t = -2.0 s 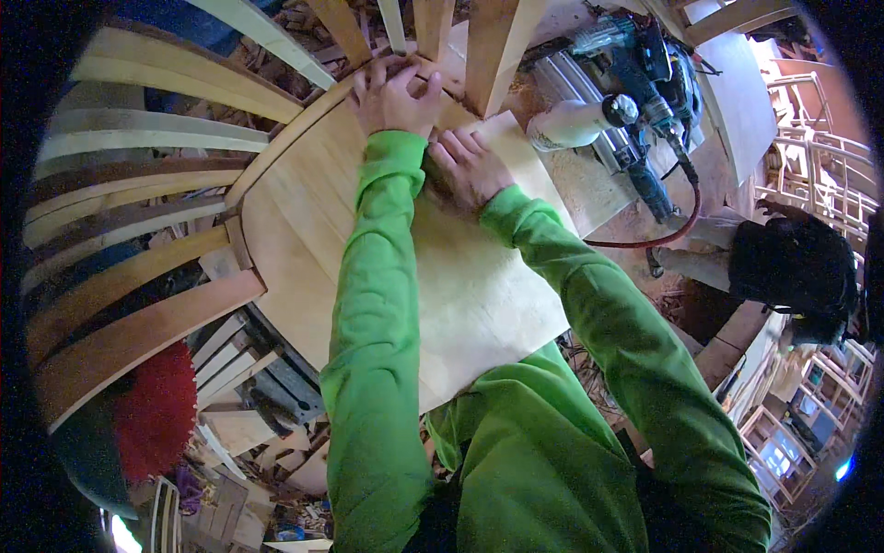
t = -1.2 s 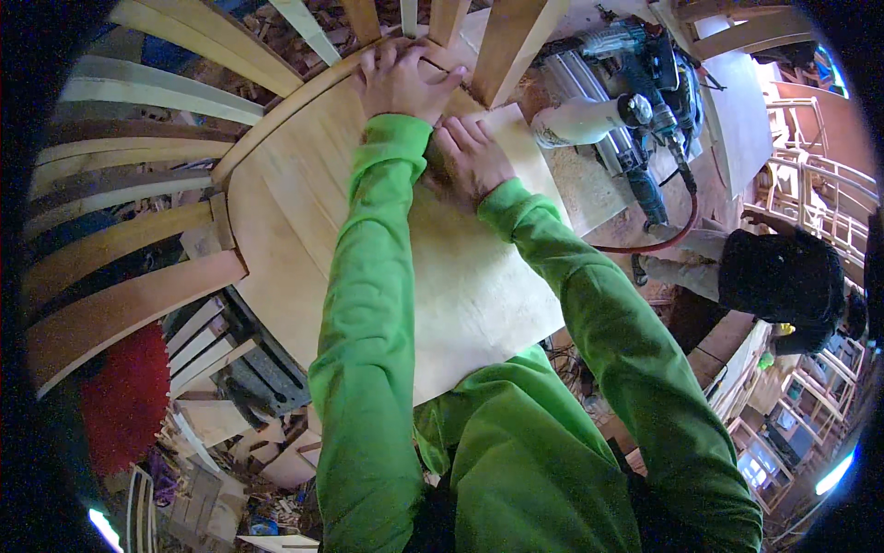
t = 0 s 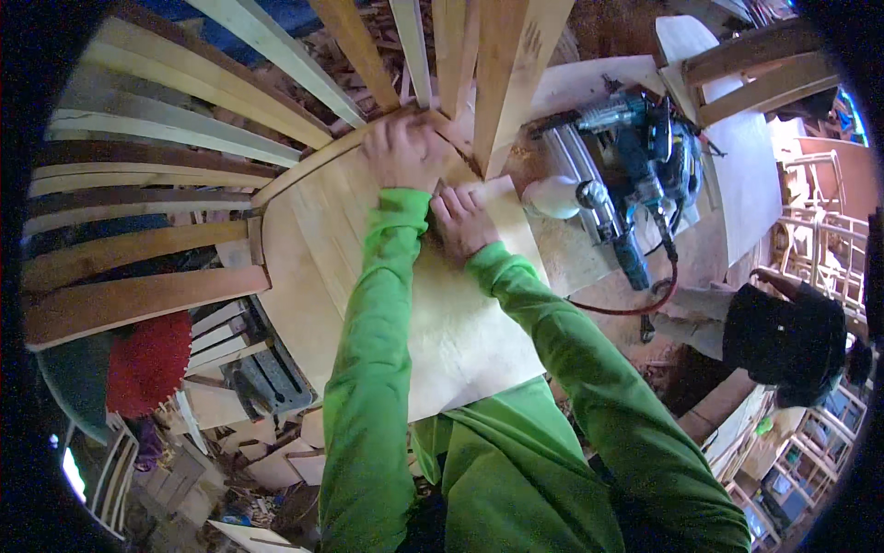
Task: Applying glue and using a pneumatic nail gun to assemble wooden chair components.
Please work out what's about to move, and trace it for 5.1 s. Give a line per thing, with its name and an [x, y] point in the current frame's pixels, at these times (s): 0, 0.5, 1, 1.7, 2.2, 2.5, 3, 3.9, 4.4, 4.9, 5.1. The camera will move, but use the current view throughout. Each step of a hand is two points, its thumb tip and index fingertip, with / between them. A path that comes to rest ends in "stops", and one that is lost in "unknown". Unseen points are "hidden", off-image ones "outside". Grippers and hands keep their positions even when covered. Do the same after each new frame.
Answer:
light wooden seat panel: [421, 283] [421, 283] [421, 283] [421, 283] [421, 283] [421, 283] [421, 283] [421, 283] [421, 283] [407, 264] [405, 265]
left hand: [436, 134]/[405, 117] [455, 155]/[457, 145] [450, 162]/[454, 146] [349, 231]/[339, 224] [307, 257]/[289, 251] [309, 253]/[292, 249] [309, 256]/[299, 254] [315, 255]/[305, 255] [316, 252]/[303, 250] [310, 248]/[301, 248] [307, 331]/[292, 332]
right hand: [440, 221]/[435, 196] [428, 233]/[431, 209] [425, 232]/[431, 210] [429, 219]/[436, 199] [432, 216]/[437, 194] [438, 212]/[441, 190] [439, 208]/[443, 182] [410, 157]/[449, 130] [401, 165]/[441, 134] [522, 334]/[554, 306] [532, 347]/[563, 314]

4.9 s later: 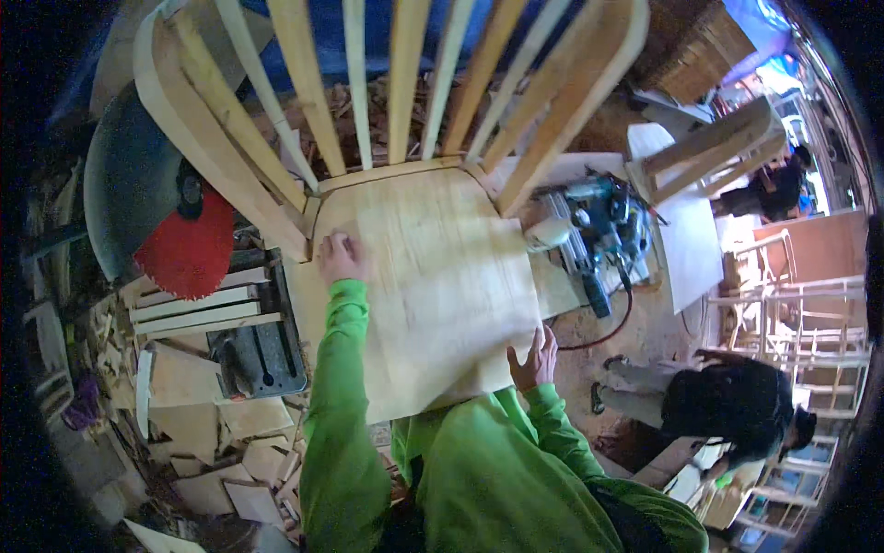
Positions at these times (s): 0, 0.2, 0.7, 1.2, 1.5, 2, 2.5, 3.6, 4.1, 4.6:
light wooden seat panel: [417, 286] [415, 285] [408, 286] [419, 322] [422, 334] [337, 410] [174, 348] [174, 361] stops
left hand: [349, 244]/[342, 242] [318, 319]/[304, 317] [331, 385]/[318, 385] [335, 404]/[318, 412] [325, 421]/[326, 428] [323, 508]/[338, 502] [188, 451]/[194, 448] [283, 289]/[283, 277] [281, 387]/[271, 373] [283, 398]/[268, 385]
right hand: [511, 349]/[539, 327] [516, 367]/[543, 339] [520, 357]/[533, 344] [531, 383]/[542, 382] [546, 353]/[537, 357] [463, 380]/[475, 389] [268, 308]/[275, 308] [601, 326]/[601, 331] [601, 250]/[601, 254] [576, 235]/[584, 240]

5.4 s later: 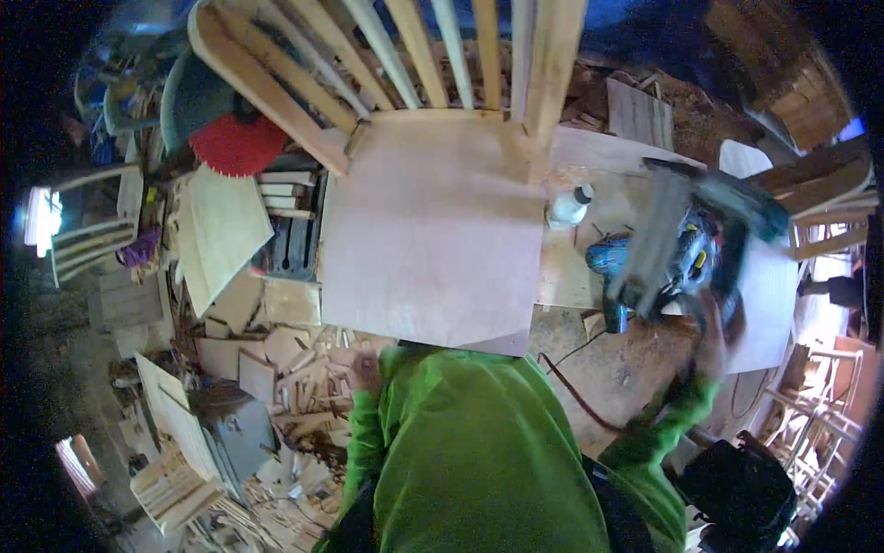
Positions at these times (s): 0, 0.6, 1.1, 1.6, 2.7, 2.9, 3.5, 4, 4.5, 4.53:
teal pneumatic nail gun with red hose: [698, 242] [535, 352] [392, 238] [388, 226] [405, 217] [394, 214] [333, 117] stops
left hand: [375, 357]/[375, 357] [379, 282]/[379, 280] [374, 245]/[370, 233] [373, 241]/[366, 236] [385, 172]/[373, 154] [384, 174]/[367, 159] [380, 163]/[356, 149] stops
right hand: [706, 300]/[725, 290] [525, 410]/[550, 395] [435, 292]/[445, 306] [426, 267]/[453, 251] [432, 259]/[442, 254] [431, 254]/[440, 239] [389, 137]/[388, 108] [370, 133]/[377, 117] stops

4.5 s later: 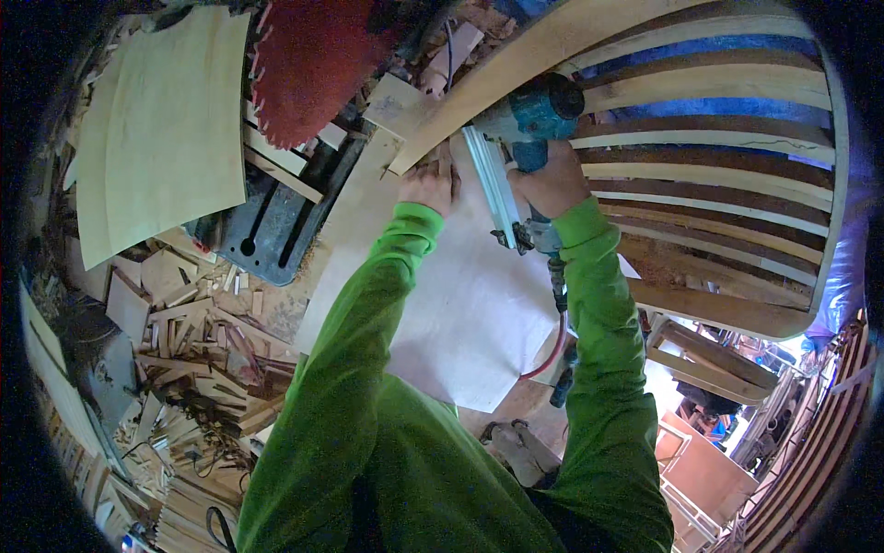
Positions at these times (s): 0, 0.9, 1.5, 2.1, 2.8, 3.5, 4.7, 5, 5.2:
teal pneumatic nail gun with red hose: [521, 145] [539, 159] [501, 152] [501, 160] [548, 236] [580, 311] [612, 280] stops
left hand: [454, 175]/[442, 139] [434, 185]/[426, 166] [422, 148]/[411, 131] [425, 146]/[416, 129] [416, 148]/[402, 129] [411, 131]/[379, 118] [425, 145]/[404, 135] [411, 138]/[391, 124] [424, 140]/[397, 125]
right hand: [511, 172]/[523, 151] [532, 187]/[544, 161] [494, 183]/[497, 170] [495, 184]/[491, 163] [533, 264]/[545, 237] [566, 314]/[567, 314] [601, 274]/[611, 268] [597, 264]/[601, 267] [600, 278]/[603, 270]

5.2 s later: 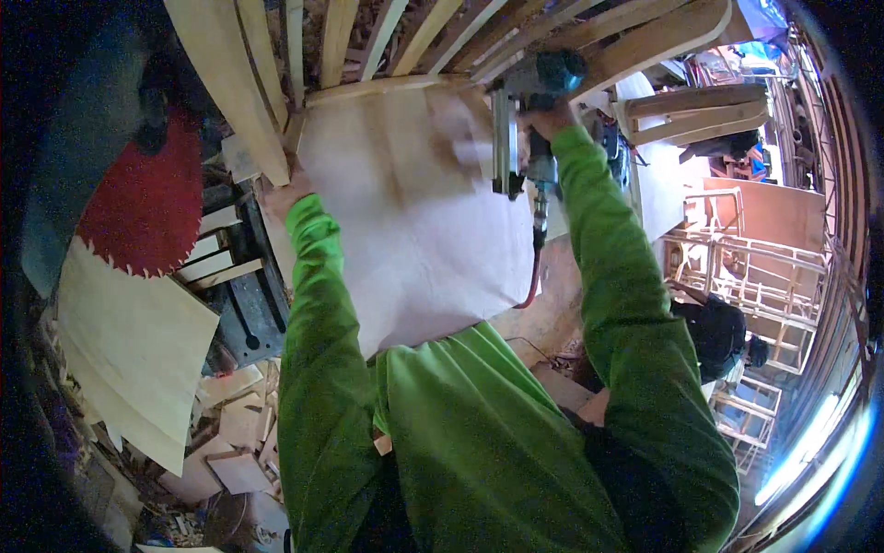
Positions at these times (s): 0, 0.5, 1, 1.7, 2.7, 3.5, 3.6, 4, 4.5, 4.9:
teal pneumatic nail gun with red hose: [532, 108] [540, 123] [545, 118] [498, 146] [416, 251] [456, 265] [444, 260] [434, 243] [395, 174] [376, 144]
left hand: [294, 150]/[267, 161] [291, 152]/[274, 162] [294, 145]/[279, 154] [293, 152]/[275, 162] [437, 307]/[450, 267] [468, 307]/[461, 275] [465, 307]/[453, 271] [412, 292]/[396, 266] [404, 235]/[381, 202] [391, 207]/[368, 178]
right hand: [521, 112]/[519, 104] [526, 126]/[529, 116] [523, 109]/[528, 113] [492, 160]/[491, 146] [472, 331]/[468, 334] [438, 293]/[470, 252] [424, 290]/[448, 246] [422, 265]/[435, 213] [400, 218]/[416, 145] [374, 187]/[387, 116]

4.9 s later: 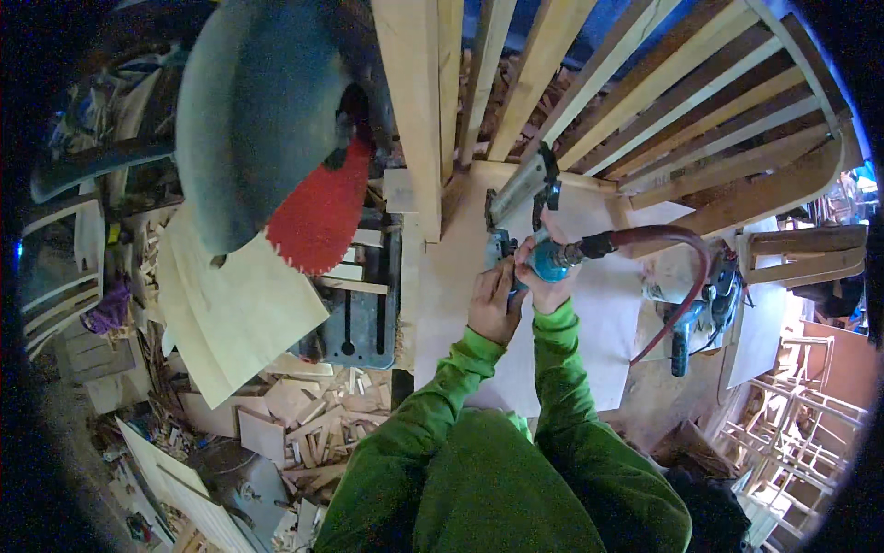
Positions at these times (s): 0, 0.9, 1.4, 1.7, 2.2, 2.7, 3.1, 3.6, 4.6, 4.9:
teal pneumatic nail gun with red hose: [525, 232] [515, 221] [575, 253] [558, 263] [546, 241] [552, 229] [551, 232] [555, 223] stops
left hand: [519, 290]/[510, 258] [506, 286]/[491, 258] [500, 229]/[500, 218] [508, 206]/[508, 190] [488, 190]/[486, 182] [492, 191]/[490, 186] [495, 191]/[493, 185] [489, 275]/[491, 268] [471, 324]/[474, 316] [467, 326]/[469, 321]
right hand: [513, 270]/[541, 211] [498, 249]/[507, 236] [556, 272]/[569, 269] [539, 285]/[545, 277] [533, 268]/[535, 261] [538, 261]/[542, 254] [539, 265]/[543, 253] [546, 241]/[555, 226] [542, 238]/[552, 232] [542, 243]/[546, 235]

